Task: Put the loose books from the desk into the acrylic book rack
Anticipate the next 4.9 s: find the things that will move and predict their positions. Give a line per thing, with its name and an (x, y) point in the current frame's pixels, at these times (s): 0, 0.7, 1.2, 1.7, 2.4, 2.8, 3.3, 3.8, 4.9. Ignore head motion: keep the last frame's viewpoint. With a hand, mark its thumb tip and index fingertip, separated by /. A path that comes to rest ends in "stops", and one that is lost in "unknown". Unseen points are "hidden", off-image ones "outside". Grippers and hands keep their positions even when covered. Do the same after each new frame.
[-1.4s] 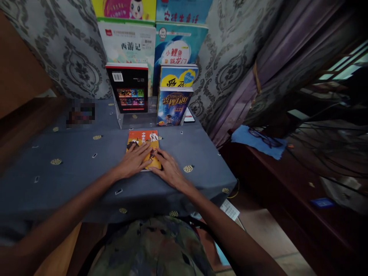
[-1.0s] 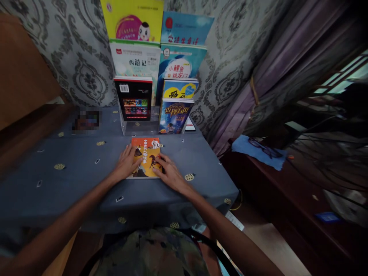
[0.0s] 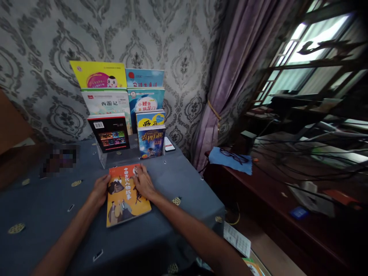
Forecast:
orange illustrated book: (127, 192) (120, 173) (120, 174) (120, 173) (122, 189) (121, 183) stops
left hand: (113, 176)/(114, 176) (94, 154)/(107, 158) (95, 156)/(102, 170) (100, 162)/(110, 162) (128, 175)/(126, 175) (139, 181)/(136, 179) (137, 176)/(133, 182) (141, 181)/(136, 180) (129, 205)/(131, 193)
right hand: (132, 176)/(133, 167) (134, 157)/(133, 164) (133, 162)/(132, 166) (134, 162)/(130, 164) (144, 170)/(143, 170) (150, 165)/(146, 163) (149, 163)/(146, 162) (149, 163)/(145, 163) (137, 172)/(132, 171)

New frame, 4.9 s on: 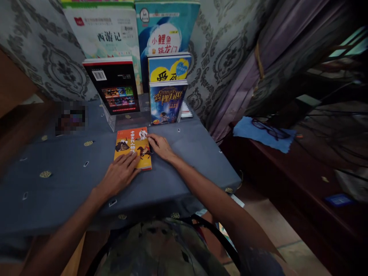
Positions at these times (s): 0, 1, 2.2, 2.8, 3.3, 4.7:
orange illustrated book: (133, 149) (132, 148) (132, 152) (134, 150) (134, 140) (132, 172)
left hand: (140, 169)/(141, 158) (131, 160)/(134, 152) (122, 139)/(122, 133) (120, 136)/(120, 136) (112, 123)/(120, 124) (113, 173)/(119, 161)
right hand: (148, 138)/(143, 137) (131, 165)/(132, 149) (137, 149)/(142, 136) (145, 141)/(144, 134) (154, 120)/(146, 124) (165, 167)/(156, 152)

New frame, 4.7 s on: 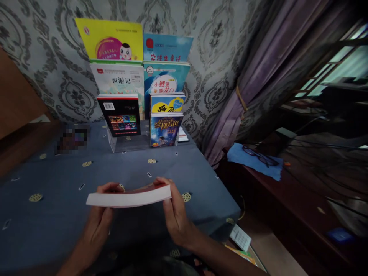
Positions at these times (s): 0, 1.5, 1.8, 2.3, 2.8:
orange illustrated book: (131, 199) (136, 169) (127, 151) (125, 153) (124, 153)
left hand: (112, 200)/(117, 185) (122, 173)/(124, 162) (119, 156)/(115, 145) (123, 159)/(114, 148) (122, 160)/(115, 151)
right hand: (164, 195)/(156, 179) (152, 165)/(148, 160) (143, 150)/(141, 141) (143, 156)/(143, 142) (144, 157)/(146, 141)

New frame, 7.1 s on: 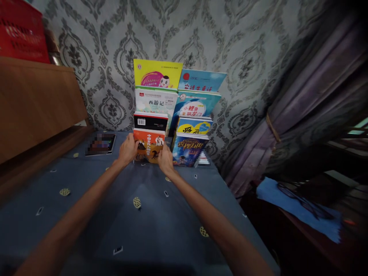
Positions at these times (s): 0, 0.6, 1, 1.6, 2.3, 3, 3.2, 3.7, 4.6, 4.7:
black book with lion cover: (101, 143) (101, 143) (101, 145) (104, 149) (106, 156) (129, 194) (141, 202) (143, 202) stops
left hand: (138, 141)/(136, 138) (132, 147)/(130, 141) (114, 151)/(105, 144) (109, 160)/(109, 160) (106, 166)/(112, 162) (126, 199)/(125, 183) (137, 195)/(139, 187) (135, 185)/(140, 179) (142, 228)/(161, 228) (141, 233)/(160, 232)
right hand: (160, 151)/(161, 141) (160, 154)/(162, 143) (160, 157)/(163, 145) (155, 182)/(154, 169) (154, 183)/(150, 173) (151, 184)/(144, 177) (145, 188)/(135, 180) (144, 187)/(145, 176) (158, 185)/(154, 177) (158, 185)/(154, 177)

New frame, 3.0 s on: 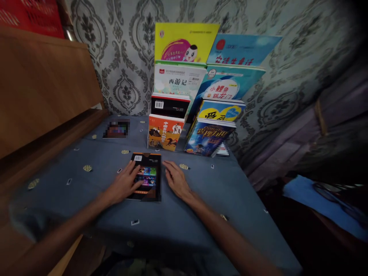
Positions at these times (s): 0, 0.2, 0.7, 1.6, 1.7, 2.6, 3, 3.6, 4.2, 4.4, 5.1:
black book with lion cover: (145, 176) (157, 185) (158, 185) (161, 185) (161, 185) (160, 186) (152, 184) (160, 182) (159, 181) (158, 183) (155, 184)
left hand: (142, 181)/(140, 167) (152, 178)/(153, 171) (150, 169)/(154, 164) (157, 208)/(175, 211) (156, 213)/(174, 214) (141, 200)/(148, 190) (155, 184)/(154, 175) (167, 186)/(162, 187) (162, 196)/(164, 187) (146, 211)/(152, 201) (158, 172)/(152, 170)
right hand: (166, 170)/(159, 162) (160, 173)/(150, 164) (158, 172)/(159, 161) (173, 171)/(169, 163) (173, 172)/(169, 163) (170, 214)/(167, 192) (137, 243)/(133, 218) (176, 218)/(165, 208) (178, 192)/(173, 181) stops

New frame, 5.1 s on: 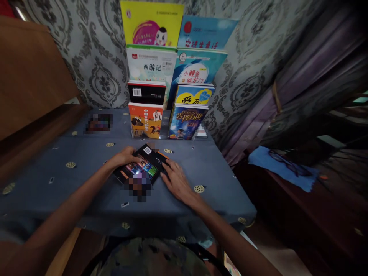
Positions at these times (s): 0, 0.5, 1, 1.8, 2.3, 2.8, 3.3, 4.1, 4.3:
left hand: (144, 158)/(138, 158) (149, 179)/(148, 176) (140, 175)/(138, 162) (133, 196)/(136, 187) (144, 185)/(148, 177) (123, 165)/(127, 158) (119, 161)/(125, 155) stops
right hand: (162, 173)/(159, 164) (184, 158)/(178, 150) (142, 167)/(141, 159) (153, 165)/(150, 157) (155, 167)/(150, 160) (134, 172)/(129, 164) (146, 166)/(143, 159) (147, 189)/(139, 180) (161, 170)/(154, 162)

